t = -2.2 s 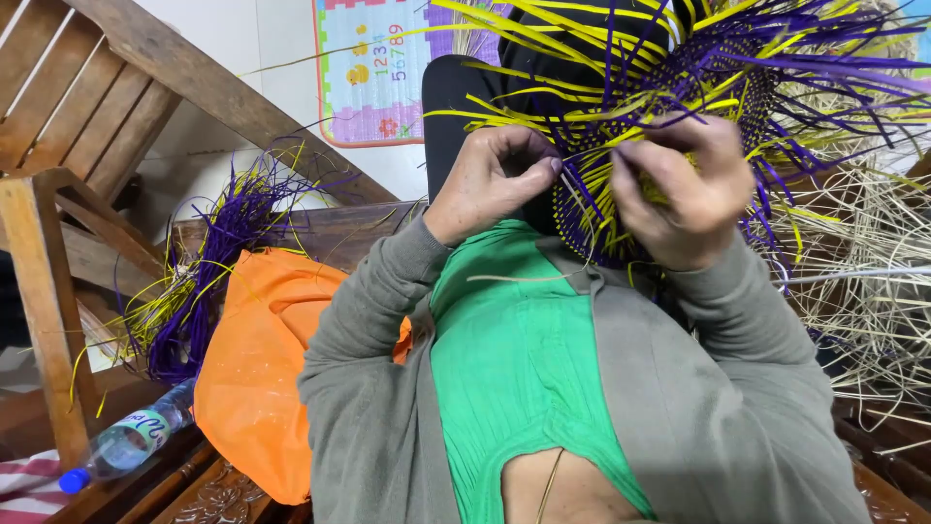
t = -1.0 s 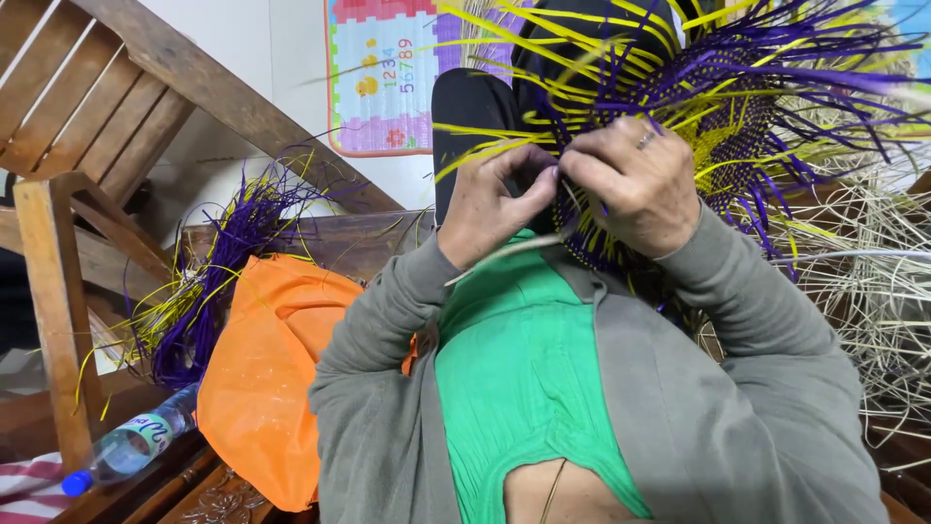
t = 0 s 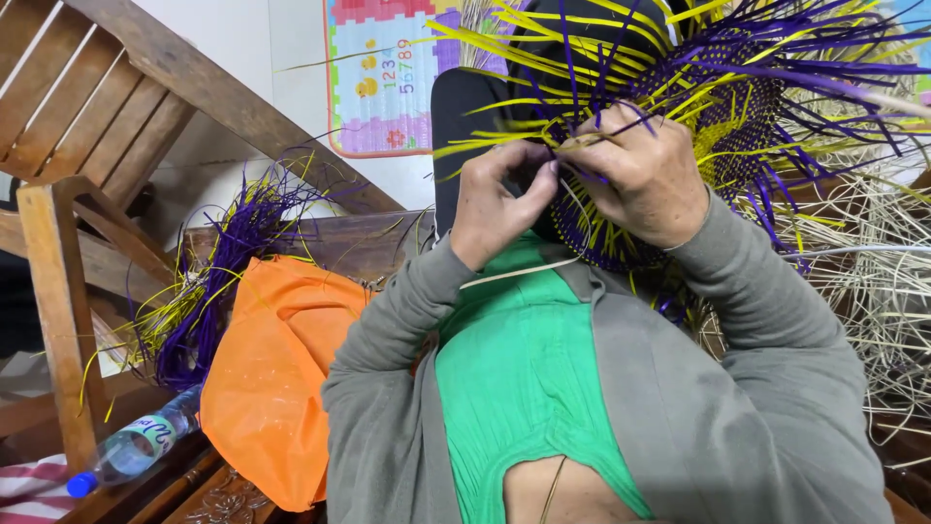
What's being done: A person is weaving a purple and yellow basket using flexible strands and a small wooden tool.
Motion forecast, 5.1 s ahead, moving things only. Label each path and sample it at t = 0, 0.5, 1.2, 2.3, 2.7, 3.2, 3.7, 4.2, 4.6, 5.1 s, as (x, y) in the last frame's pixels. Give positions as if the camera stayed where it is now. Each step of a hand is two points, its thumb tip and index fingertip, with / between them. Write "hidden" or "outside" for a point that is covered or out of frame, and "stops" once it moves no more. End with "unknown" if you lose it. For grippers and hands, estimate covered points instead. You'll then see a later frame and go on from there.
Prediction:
right hand: (568, 154)/(567, 156) (579, 167)/(571, 175) (577, 146)/(581, 143) (596, 160)/(573, 162) (585, 155)/(579, 156) (552, 188)/(570, 171) (556, 190)/(558, 188) (551, 149)/(546, 149) (568, 136)/(559, 155) (565, 181)/(561, 183)

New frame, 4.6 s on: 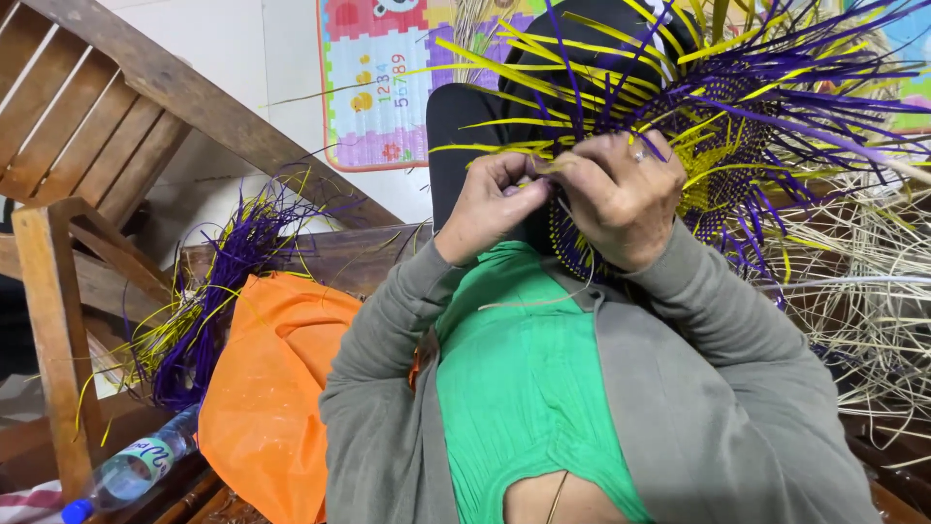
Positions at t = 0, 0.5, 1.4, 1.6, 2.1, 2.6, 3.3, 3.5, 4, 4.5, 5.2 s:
right hand: (565, 152)/(557, 170) (563, 195)/(559, 197) (575, 190)/(564, 186) (580, 193)/(566, 190) (595, 208)/(589, 187) (572, 195)/(565, 181) (577, 175)/(580, 177) (571, 176)/(579, 181) (568, 194)/(560, 194) (563, 160)/(558, 162) (562, 190)/(559, 188)

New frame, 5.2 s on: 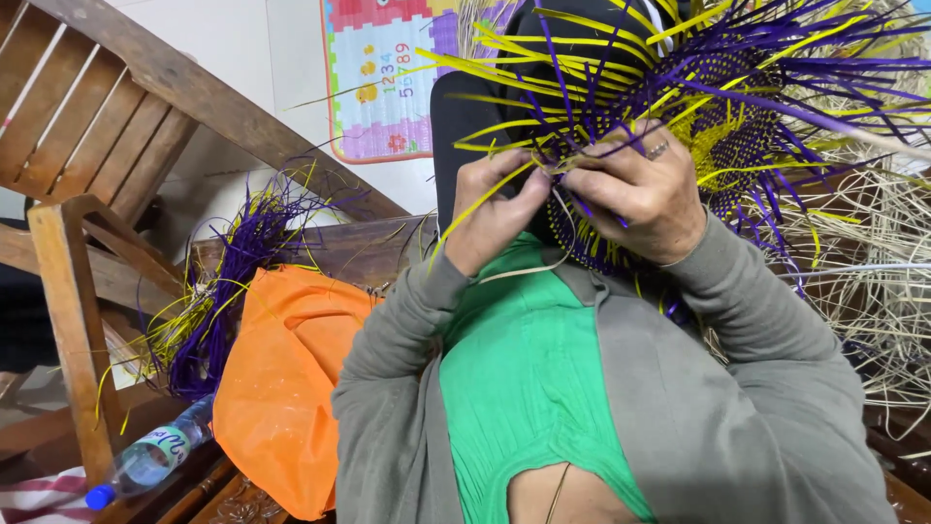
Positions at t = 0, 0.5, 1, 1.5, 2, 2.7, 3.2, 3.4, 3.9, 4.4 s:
purple and yellow woven basket: (671, 151) (673, 154) (674, 152) (672, 152) (665, 148) (673, 150) (667, 149) (664, 146) (665, 147) (654, 89)
left hand: (551, 166)/(553, 168) (560, 169)/(556, 172) (558, 158)/(556, 158) (569, 165)/(562, 170) (565, 158)/(559, 167) (561, 166)/(559, 152) (557, 161)/(536, 165) (541, 163)/(527, 157) (522, 166)/(541, 167) (568, 168)/(567, 175)
right hand: (564, 180)/(562, 178) (580, 178)/(573, 180) (591, 153)/(584, 160) (577, 150)/(569, 156) (588, 180)/(576, 184) (583, 158)/(579, 165) (558, 207)/(558, 195) (565, 204)/(562, 194) (559, 218)/(560, 194) (605, 230)/(582, 209)

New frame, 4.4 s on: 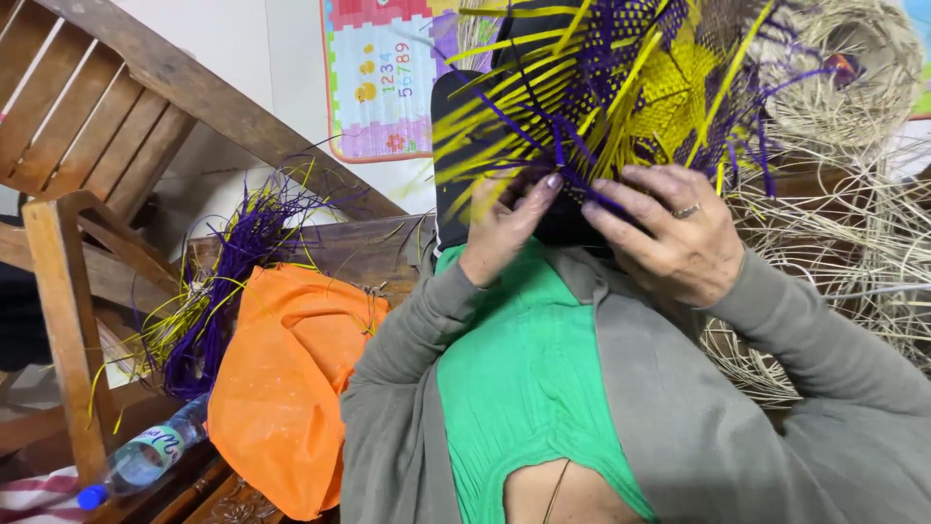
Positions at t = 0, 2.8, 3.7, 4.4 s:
purple and yellow woven basket: (655, 93) (743, 195) (688, 121) (646, 149)
left hand: (568, 170)/(567, 178) (652, 201)/(657, 191) (577, 161)/(577, 161) (566, 165)/(568, 157)
right hand: (605, 232)/(583, 212) outside/(889, 397) (616, 182)/(599, 168) (550, 193)/(551, 194)

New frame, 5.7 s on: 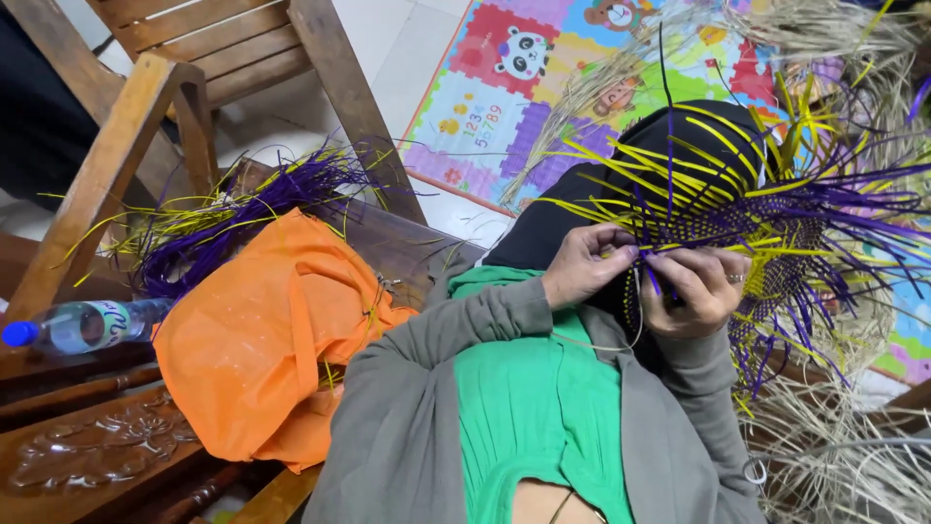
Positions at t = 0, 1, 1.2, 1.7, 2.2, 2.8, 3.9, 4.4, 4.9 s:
purple and yellow woven basket: (730, 265) (709, 271) (717, 259) (727, 265) (747, 264) (744, 263) (756, 264) stops
left hand: (636, 250)/(643, 241) (626, 276)/(627, 275) (627, 269)/(633, 261) (636, 262)/(654, 253) (642, 268)/(645, 259) (644, 264)/(644, 260) (653, 263)/(651, 264) (654, 254)/(653, 255) (656, 254)/(655, 260)
right hand: (644, 265)/(643, 258) (627, 284)/(635, 283) (639, 259)/(641, 244) (657, 253)/(648, 250) (673, 249)/(665, 247) (665, 275)/(657, 278) (666, 276)/(664, 272) (678, 293)/(673, 266) (680, 264)/(686, 246)

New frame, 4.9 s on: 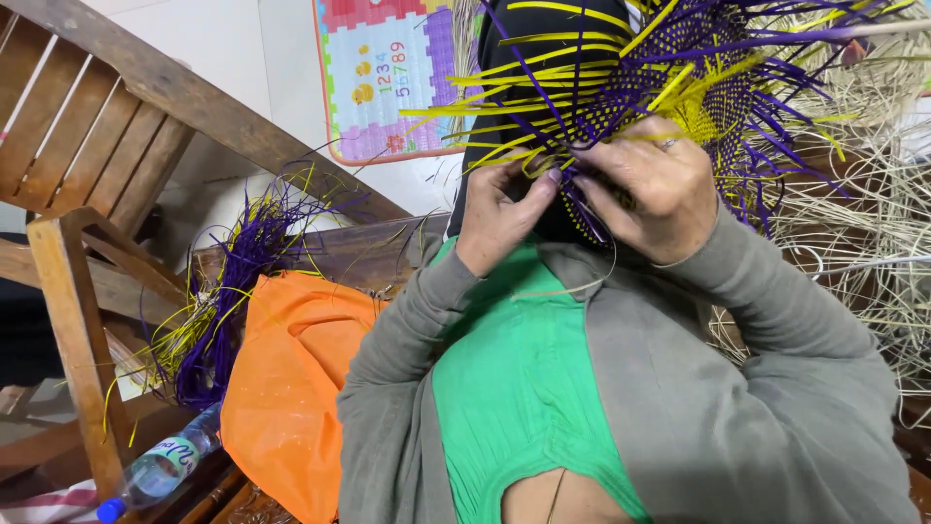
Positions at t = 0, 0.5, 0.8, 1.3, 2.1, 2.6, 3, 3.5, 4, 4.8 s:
purple and yellow woven basket: (663, 125) (665, 125) (661, 122) (658, 121) (642, 131) (640, 138) (638, 131) (645, 131) (655, 121) (661, 122)
left hand: (556, 167)/(558, 175) (558, 171)/(556, 175) (557, 167)/(554, 168) (552, 164)/(553, 166) (552, 163)/(553, 161) (551, 164)/(552, 166) (546, 166)/(547, 177) (548, 173)/(552, 169) (545, 165)/(535, 175) (554, 153)/(552, 154)
right hand: (580, 173)/(574, 150) (573, 177)/(570, 170) (568, 181)/(553, 177) (568, 152)/(584, 154) (591, 138)/(592, 132) (720, 101)/(718, 104) (571, 169)/(563, 169) (557, 169)/(551, 172) (552, 142)/(554, 142) (569, 163)/(568, 169)

